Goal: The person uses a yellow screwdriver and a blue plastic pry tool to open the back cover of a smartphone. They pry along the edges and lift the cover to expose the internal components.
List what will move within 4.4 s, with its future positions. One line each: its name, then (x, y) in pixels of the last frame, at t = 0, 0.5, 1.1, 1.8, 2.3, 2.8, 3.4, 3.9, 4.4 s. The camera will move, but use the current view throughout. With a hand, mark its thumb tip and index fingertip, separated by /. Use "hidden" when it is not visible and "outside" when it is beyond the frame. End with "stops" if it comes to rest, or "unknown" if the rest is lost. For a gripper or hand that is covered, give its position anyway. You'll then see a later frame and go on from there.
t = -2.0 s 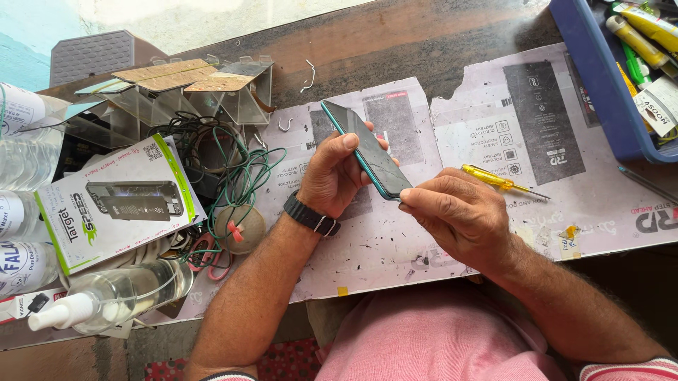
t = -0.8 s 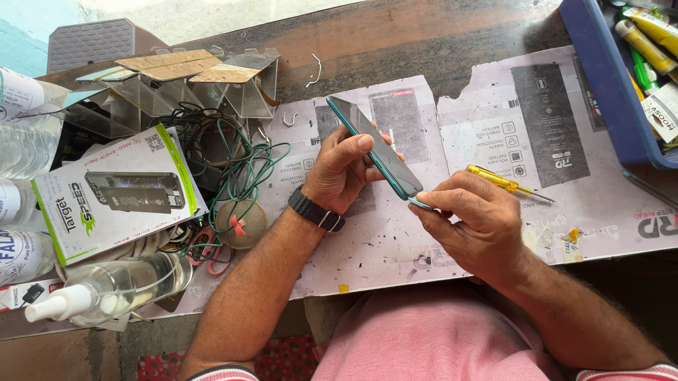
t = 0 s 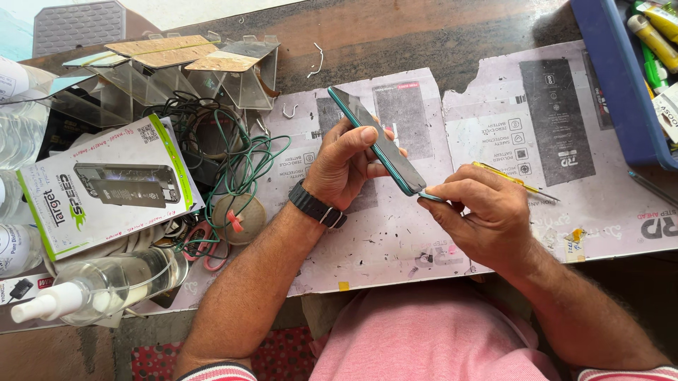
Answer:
teal smartphone: (377, 141) (377, 141) (376, 139) (377, 139) (381, 143) (379, 137) (377, 142) (378, 143) (365, 154)
blue plastic pry pick: (430, 195) (429, 197) (423, 198) (425, 196) (470, 158) (511, 131) stops
yellow screwdriver: (514, 181) (514, 181) (514, 181) (514, 181) (514, 181) (511, 179) (467, 236) (464, 230) (440, 236)
left hand: (368, 129)/(378, 120) (370, 129)/(379, 119) (368, 128)/(379, 120) (370, 128)/(378, 121) (373, 132)/(385, 121) (366, 125)/(375, 107) (359, 124)/(359, 93) (359, 124)/(362, 94) (355, 124)/(351, 99)
right hand: (421, 199)/(430, 191) (420, 201)/(430, 191) (420, 201)/(425, 192) (418, 202)/(427, 191) (463, 165)/(473, 152) (497, 180)/(493, 150) (458, 233)/(471, 226) (456, 229)/(465, 217) (436, 244)/(443, 230)

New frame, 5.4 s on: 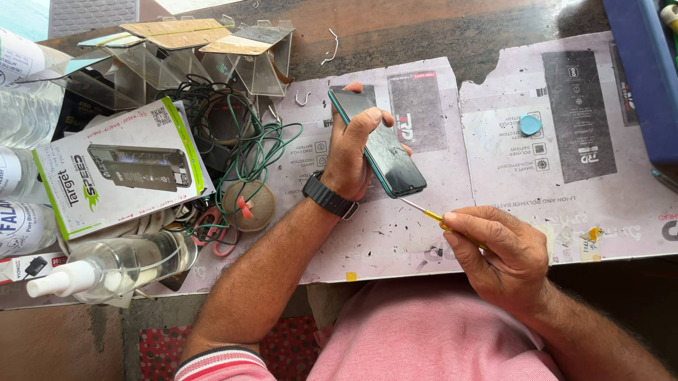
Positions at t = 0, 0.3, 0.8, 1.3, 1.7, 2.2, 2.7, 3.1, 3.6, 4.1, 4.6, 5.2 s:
teal smartphone: (378, 144) (377, 144) (378, 146) (377, 147) (377, 147) (377, 146) (377, 148) (381, 148) (382, 154) (421, 83) (436, 108) (432, 112)
yellow screwdriver: (453, 228) (452, 227) (455, 229) (452, 230) (452, 229) (454, 227) (479, 190) stops
left hand: (372, 115)/(359, 85) (373, 116)/(358, 86) (381, 120)/(358, 85) (374, 123)/(358, 87) (373, 121)/(356, 88) (374, 124)/(358, 88) (374, 126)/(368, 94) (376, 114)/(386, 92) (360, 103)/(401, 134) (393, 116)/(401, 86) (387, 157)/(410, 105) (378, 166)/(407, 120)
right hand: (448, 233)/(450, 217) (446, 233)/(450, 217) (440, 235)/(442, 220) (439, 236)/(441, 222) (440, 236)/(440, 222) (442, 234)/(441, 222) (470, 195)/(474, 183) (411, 167)/(441, 73) (395, 133)/(398, 98) (465, 39)/(452, 49) (464, 65)/(458, 71) (457, 76)/(455, 72)

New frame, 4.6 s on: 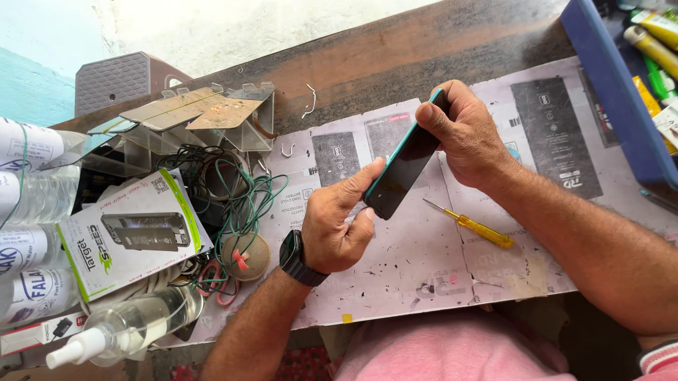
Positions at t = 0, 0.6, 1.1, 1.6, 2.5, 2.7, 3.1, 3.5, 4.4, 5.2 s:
teal smartphone: (408, 155) (405, 159) (409, 154) (412, 156) (412, 158) (413, 157) (420, 172) (413, 208) (416, 225) (414, 230)
left hand: (365, 210)/(376, 162) (359, 217)/(377, 174) (364, 218)/(381, 180) (370, 220)/(384, 177) (368, 222)/(385, 177) (369, 219)/(385, 176) (387, 225)/(395, 215) (403, 251)/(410, 266) (407, 273)/(423, 289) (411, 293)/(423, 292)
right hand: (429, 109)/(430, 109) (424, 121)/(426, 111) (417, 134)/(433, 108) (414, 133)/(428, 123) (414, 132)/(424, 119) (416, 131)/(425, 118) (416, 123)/(417, 122) (386, 153)/(385, 162) (376, 172)/(371, 179) (370, 183)/(370, 187)

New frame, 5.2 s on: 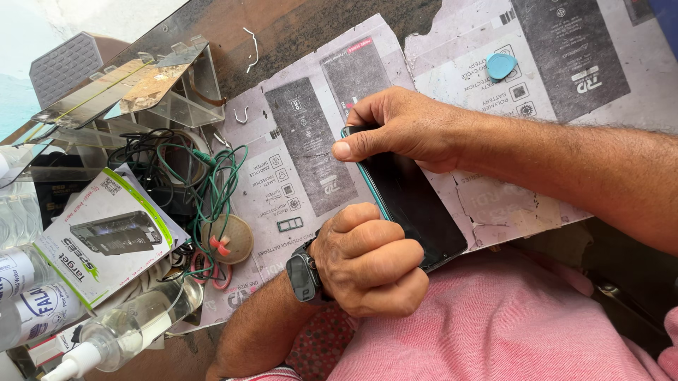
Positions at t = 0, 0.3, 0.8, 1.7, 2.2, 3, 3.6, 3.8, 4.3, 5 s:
teal smartphone: (402, 199) (400, 208) (401, 211) (406, 221) (410, 221) (412, 222) (413, 216) (411, 219) stops
left hand: (406, 274)/(414, 277) (402, 270)/(412, 272) (402, 267)/(412, 267) (409, 272)/(421, 265) (413, 268)/(423, 262) (413, 274)/(421, 260) (419, 281)/(438, 285) (419, 285)/(435, 285) (426, 288)/(435, 294) (426, 289)/(434, 294)
right hand: (340, 151)/(348, 151) (336, 163)/(344, 161) (342, 168)/(355, 163) (336, 180)/(352, 178) (335, 181)/(350, 179) (336, 184)/(349, 180) (339, 168)/(359, 170) (340, 167)/(360, 171) (339, 174)/(355, 174) (339, 179)/(354, 178)

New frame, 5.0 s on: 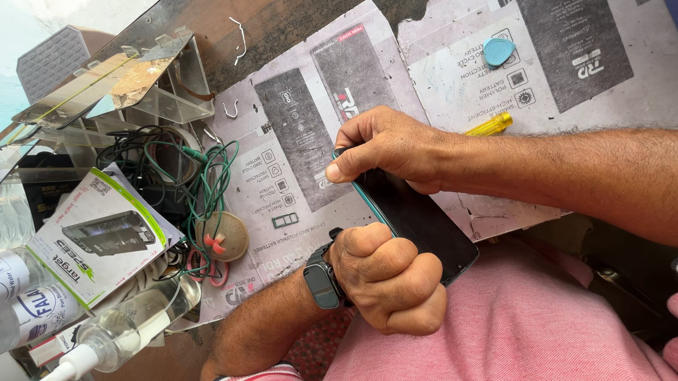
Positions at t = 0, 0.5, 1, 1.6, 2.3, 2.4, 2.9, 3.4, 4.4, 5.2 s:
teal smartphone: (405, 217) (403, 213) (402, 211) (406, 218) (409, 226) (411, 225) (415, 227) (407, 222) (398, 216) (396, 210)
left hand: (422, 284)/(430, 290) (420, 278)/(426, 285) (400, 261)/(411, 258) (406, 248)/(402, 249) (397, 244)/(407, 249) (399, 245)/(408, 246) (402, 248)/(411, 244) (402, 241)/(399, 233) (414, 293)/(422, 295) (394, 289)/(403, 298)
right hand: (331, 174)/(347, 171) (333, 167)/(347, 163) (329, 170)/(346, 167) (329, 151)/(347, 165) (332, 167)/(348, 179) (330, 168)/(348, 181) (329, 173)/(349, 183) (326, 158)/(344, 171) (324, 150)/(354, 161) (323, 134)/(342, 157)

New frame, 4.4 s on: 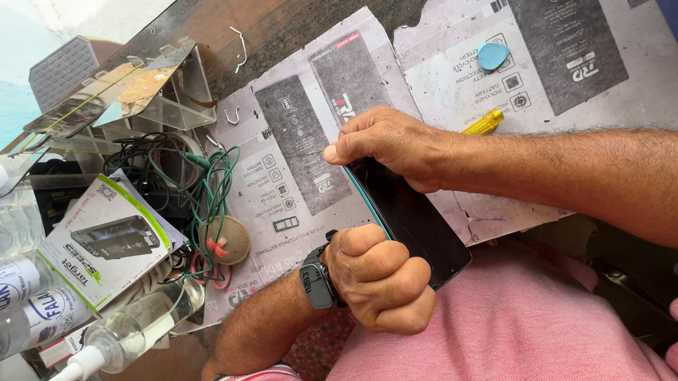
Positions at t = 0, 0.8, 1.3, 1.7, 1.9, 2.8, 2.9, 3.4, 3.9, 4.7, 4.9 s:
teal smartphone: (400, 217) (398, 211) (394, 206) (396, 210) (399, 211) (394, 202) (388, 199) (394, 185) (404, 215) (409, 222) (411, 224)
left hand: (415, 292)/(423, 293) (395, 287)/(403, 295) (386, 281)/(393, 292) (390, 281)/(400, 295) (392, 280)/(406, 300) (408, 257)/(391, 274) (426, 253)/(382, 263) (402, 258)/(415, 272) (390, 228)/(397, 232) (383, 231)/(393, 225) (383, 231)/(393, 227)
right hand: (329, 152)/(358, 163) (328, 137)/(346, 159) (335, 127)/(331, 150) (330, 152)/(335, 165) (326, 162)/(339, 164) (335, 130)/(341, 145) (330, 120)/(346, 135) (342, 117)/(352, 116) (335, 158)/(352, 156) (329, 174)/(348, 179) (328, 174)/(348, 183)

